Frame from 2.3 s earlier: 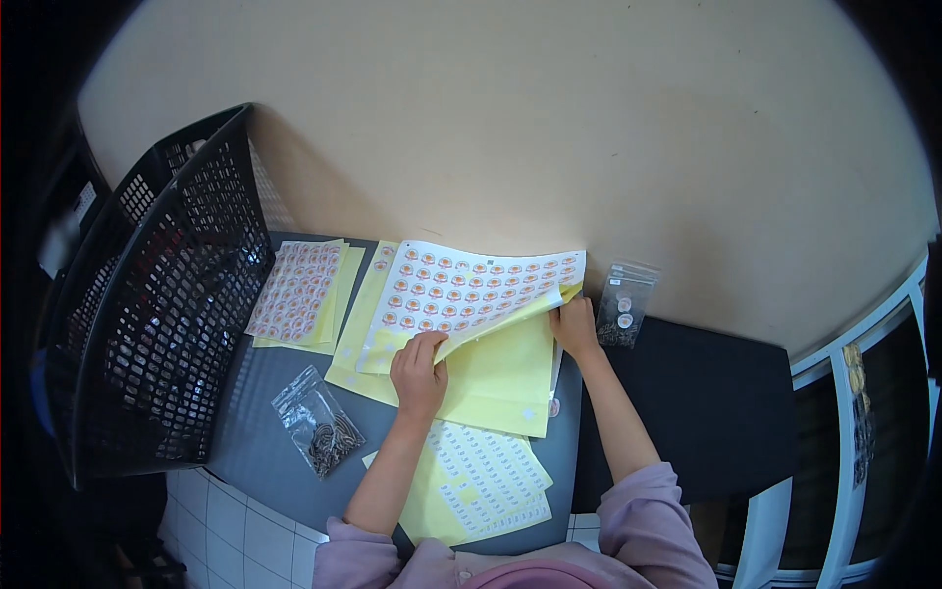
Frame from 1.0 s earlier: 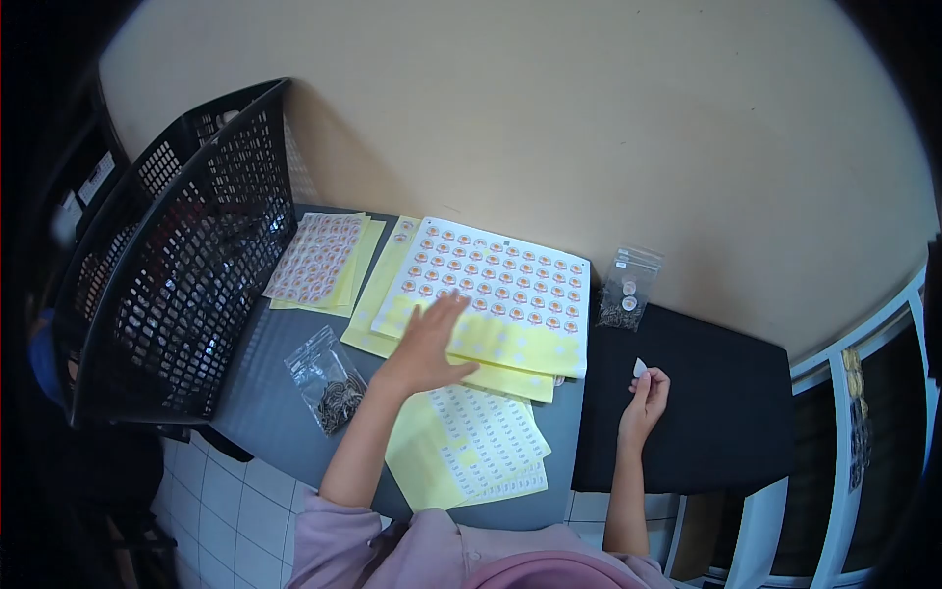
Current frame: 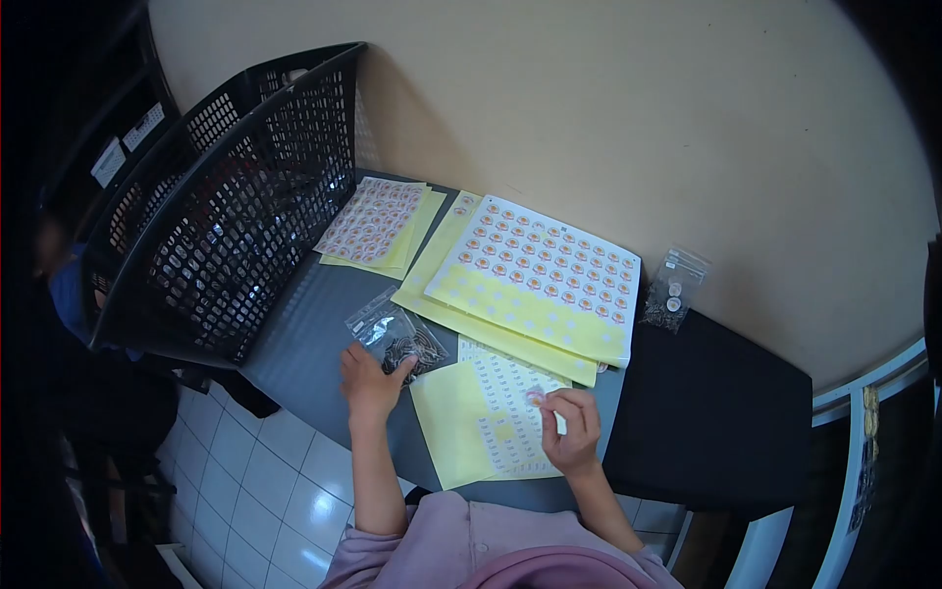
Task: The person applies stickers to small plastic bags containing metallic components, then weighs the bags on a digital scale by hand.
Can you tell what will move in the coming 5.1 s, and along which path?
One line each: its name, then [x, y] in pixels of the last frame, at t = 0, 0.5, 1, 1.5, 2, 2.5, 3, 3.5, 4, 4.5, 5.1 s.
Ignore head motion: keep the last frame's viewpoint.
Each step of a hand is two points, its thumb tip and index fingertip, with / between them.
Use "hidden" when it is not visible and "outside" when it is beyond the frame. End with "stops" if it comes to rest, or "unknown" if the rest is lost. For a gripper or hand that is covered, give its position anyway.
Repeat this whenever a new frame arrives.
round logo sticker: [534, 395] [492, 415] [484, 418] [530, 395] [582, 405] [586, 406] [594, 409] [607, 415] [580, 404] [584, 397] [637, 410]
clear zip bag of metal parts: [396, 339] [392, 339] [381, 332] [472, 374] [567, 394] [580, 395] [592, 402] [605, 411] [582, 400] [586, 391] [637, 400]
clear zip bag of metal parts: [674, 294] [674, 294] [674, 294] [674, 294] [674, 294] [674, 294] [674, 294] [674, 294] [674, 294] [679, 305] [697, 337]
left hand: [407, 363]/[356, 343] [405, 369]/[348, 341] [395, 344]/[365, 332] [480, 390]/[477, 342] [570, 422]/[587, 383] [586, 426]/[604, 390] [592, 412]/[609, 394] [603, 402]/[617, 406] [590, 410]/[588, 391] [593, 399]/[593, 382] [637, 409]/[642, 406]
right hand: [541, 406]/[548, 404] [500, 423]/[504, 416] [494, 426]/[496, 421] [538, 402]/[543, 402] [592, 423]/[590, 412] [597, 424]/[598, 408] [593, 448]/[604, 419] [624, 455]/[638, 434] [674, 314]/[692, 316] [670, 317]/[681, 319] [692, 345]/[693, 342]

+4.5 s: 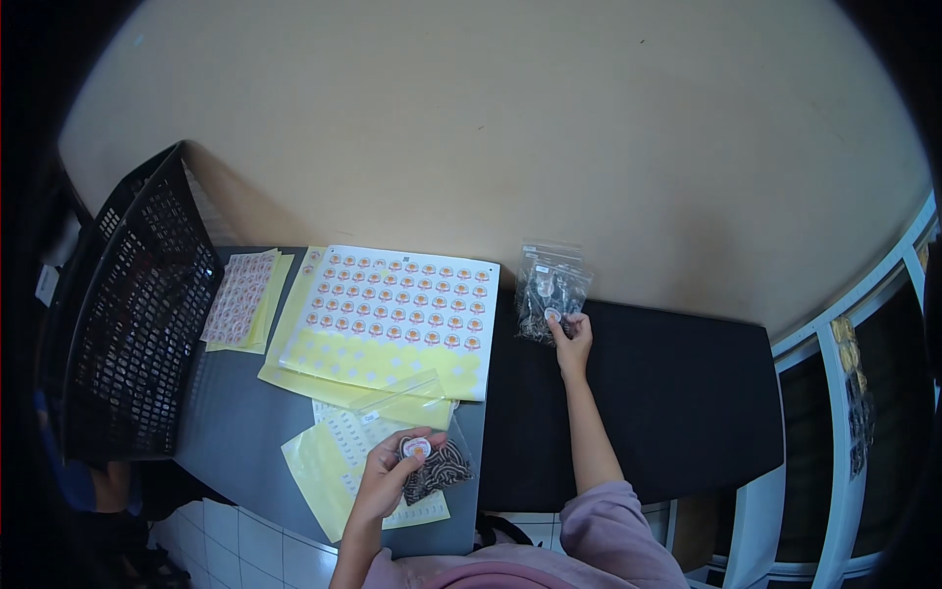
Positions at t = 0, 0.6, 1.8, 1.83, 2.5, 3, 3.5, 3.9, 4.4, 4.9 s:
round logo sticker: [417, 449] [483, 454] [347, 450] stops
clear zip bag of metal parts: [421, 442] [485, 441] [339, 456] stops
clear zip bag of metal parts: [553, 305] [560, 349] [487, 500] [482, 503] [450, 513] [458, 506] [447, 498] [416, 498] [383, 462] [383, 462]
clear zip bag of metal parts: [546, 262] [546, 262] [546, 262] [546, 262] [546, 262] [546, 262] [546, 262] [546, 262] [545, 285] [478, 398]
left hand: [424, 452]/[428, 431] [481, 453]/[491, 447] [373, 462]/[313, 412] [394, 474]/[336, 407] [438, 517]/[392, 445] [434, 508]/[390, 437] [403, 501]/[386, 423] [365, 491]/[355, 448] [331, 430]/[319, 403] [432, 413]/[398, 338]
right hand: [549, 320]/[565, 318] [559, 358]/[560, 353] [492, 496]/[497, 490] [485, 499]/[488, 493] [449, 516]/[453, 512] [459, 517]/[461, 512] [468, 516]/[452, 502] [449, 485]/[435, 475] [570, 276]/[579, 274] [534, 368]/[536, 363]

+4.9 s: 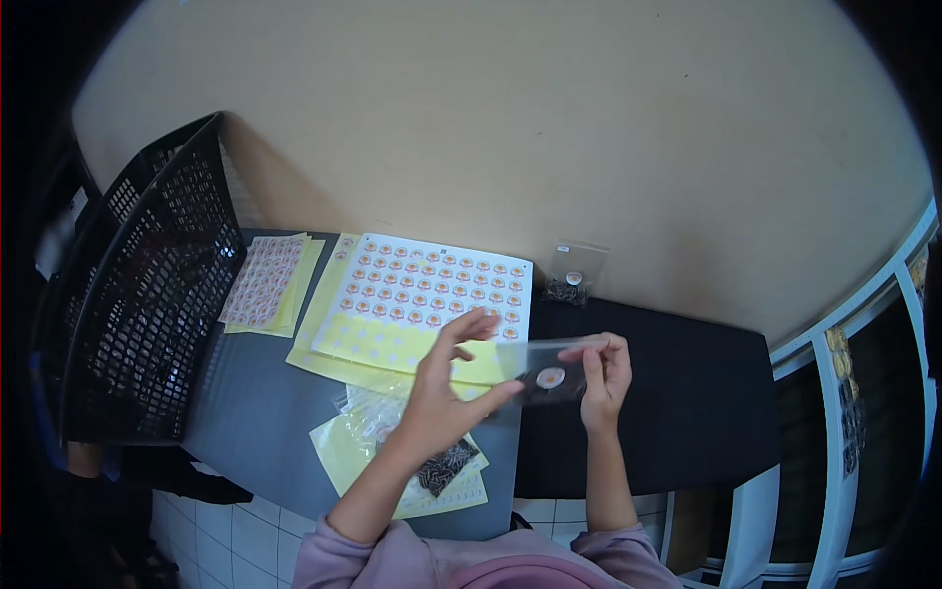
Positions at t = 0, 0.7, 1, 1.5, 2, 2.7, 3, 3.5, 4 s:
round logo sticker: [393, 433] [393, 433] hidden hidden hidden [409, 447] [403, 448] [435, 452] hidden
clear zip bag of metal parts: [378, 427] [378, 427] [378, 427] [378, 427] [378, 427] [397, 436] [397, 436] [436, 442] [526, 396]
clear zip bag of metal parts: [439, 456] [439, 456] [439, 456] [439, 456] [439, 456] [452, 437] [588, 309] [570, 291] [572, 291]
clear zip bag of metal parts: [551, 371] [515, 452] [522, 454] [568, 355] [574, 278] [571, 278] [571, 278] hidden hidden
left hand: [506, 387]/[481, 314] [521, 432]/[492, 348] [492, 431]/[477, 351] [422, 414]/[380, 353] [378, 435]/[329, 409] [368, 426]/[381, 416] [360, 430]/[376, 421] [404, 433]/[421, 429] [449, 414]/[447, 378]
right hand: [590, 348]/[591, 345] [536, 430]/[543, 424] [560, 426]/[550, 420] [580, 360]/[577, 359] [588, 293]/[591, 287] [478, 421]/[481, 413] [608, 317]/[606, 313] [591, 304]/[600, 297] [536, 413]/[537, 392]

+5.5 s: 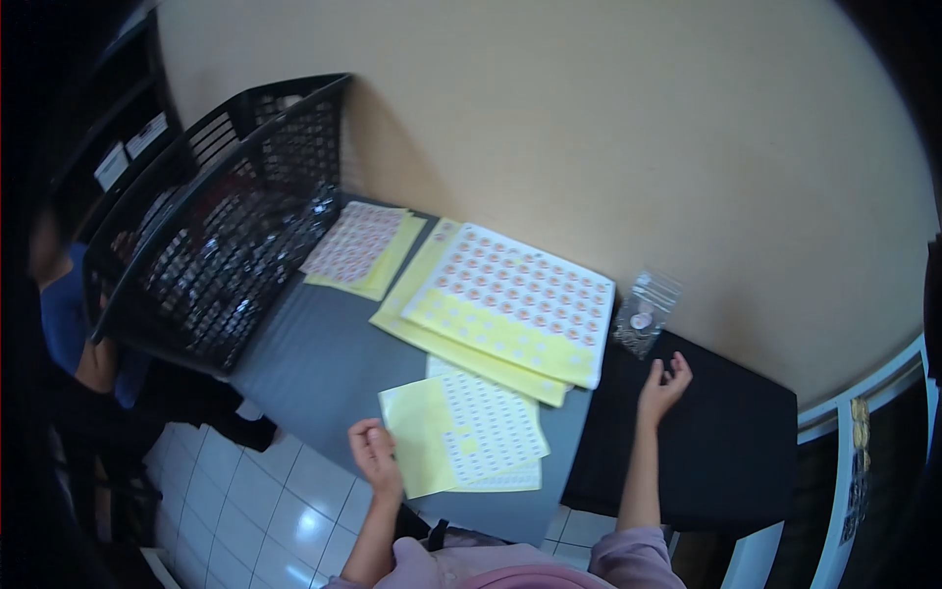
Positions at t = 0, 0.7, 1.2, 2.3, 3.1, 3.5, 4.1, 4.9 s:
white digital scale: hidden hidden hidden [81, 194] [130, 158] [323, 348] [323, 356] [308, 352]
left hand: [374, 430]/[376, 423] [232, 443]/[222, 430] [182, 428]/[176, 421] [151, 383]/[148, 376] [142, 377]/[139, 369] [91, 372]/[86, 359] [147, 222]/[153, 207] [182, 264]/[188, 264]
right hand: [657, 363]/[676, 354] [368, 441]/[367, 438] [169, 242]/[157, 237] [97, 155]/[118, 169] [135, 84]/[177, 70] [314, 306]/[331, 280] [315, 319]/[326, 298] [290, 403]/[293, 386]

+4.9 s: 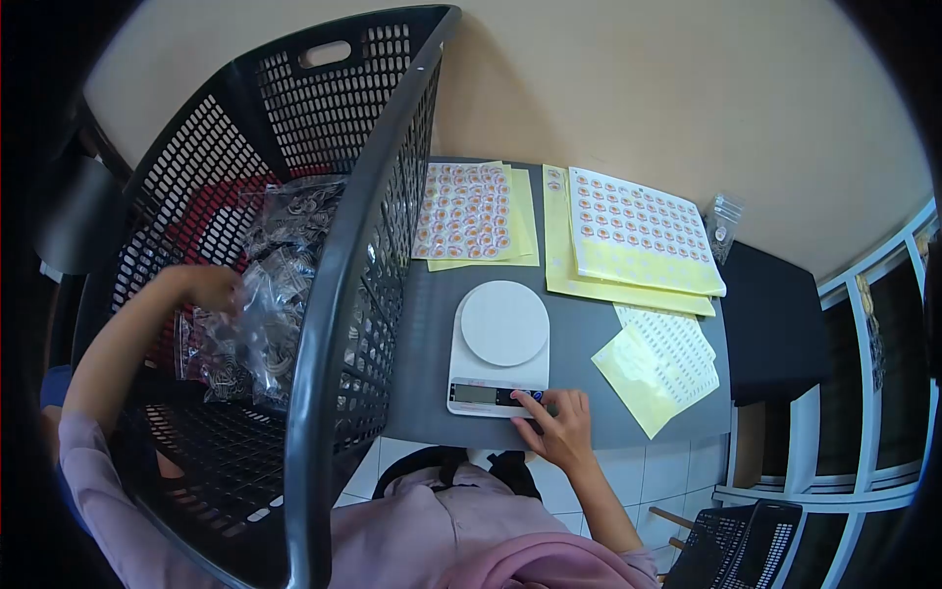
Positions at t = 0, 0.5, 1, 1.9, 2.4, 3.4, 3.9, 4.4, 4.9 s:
clear zip bag of metal parts: [265, 317] [195, 155] [382, 245] [651, 382] [651, 388] [660, 403] [707, 415] [731, 397] [741, 412]
left hand: [231, 318]/[237, 313] [127, 114]/[139, 83] unknown

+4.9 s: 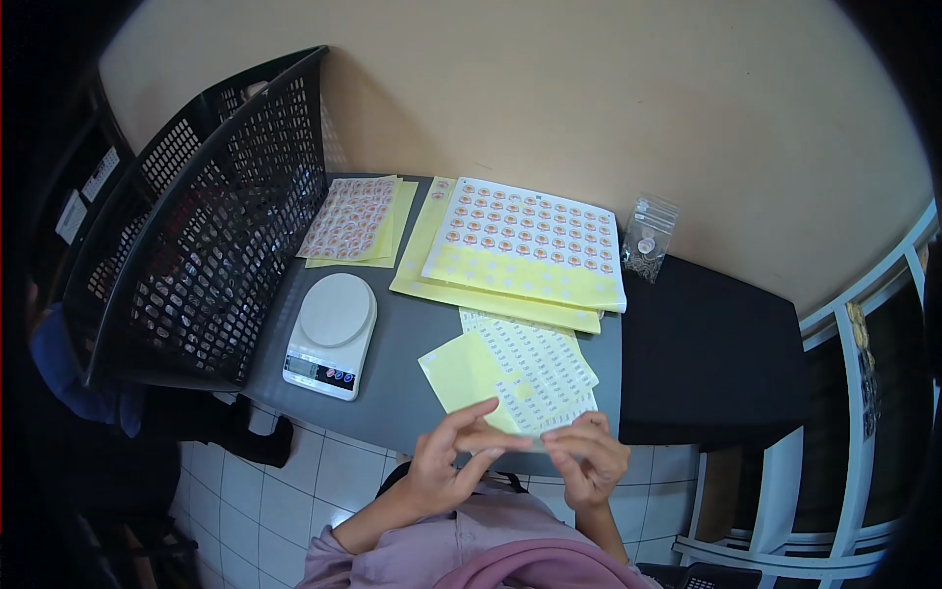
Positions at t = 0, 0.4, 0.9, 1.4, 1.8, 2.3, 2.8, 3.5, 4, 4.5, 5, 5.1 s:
clear zip bag of metal parts: [530, 445] [498, 500] [451, 472] [428, 457] [428, 456] [429, 457] [445, 455] [487, 421] [470, 417] [450, 399] [387, 357] [376, 344]
small white label sticker: hidden hidden hidden hidden hidden [498, 382] [510, 393] [557, 380] [451, 413] [427, 402] [366, 355] [352, 345]
left hand: [498, 448]/[489, 398] [445, 504]/[452, 450] [461, 440]/[455, 409] [487, 421]/[465, 376] [489, 422]/[465, 377] [489, 421]/[465, 376] [472, 415]/[440, 370] [453, 421]/[463, 397] [459, 425]/[468, 398] [424, 419]/[437, 396] [362, 364]/[379, 364] [351, 353]/[365, 355]
right hand: [551, 448]/[552, 442] [527, 515]/[515, 505] [488, 401]/[517, 362] [490, 398]/[511, 368] [497, 389]/[509, 374] [499, 385]/[507, 378] [471, 462]/[514, 402] [523, 411]/[561, 377] [462, 417]/[469, 413] [434, 406]/[441, 403] [371, 356]/[408, 332] [361, 344]/[396, 313]

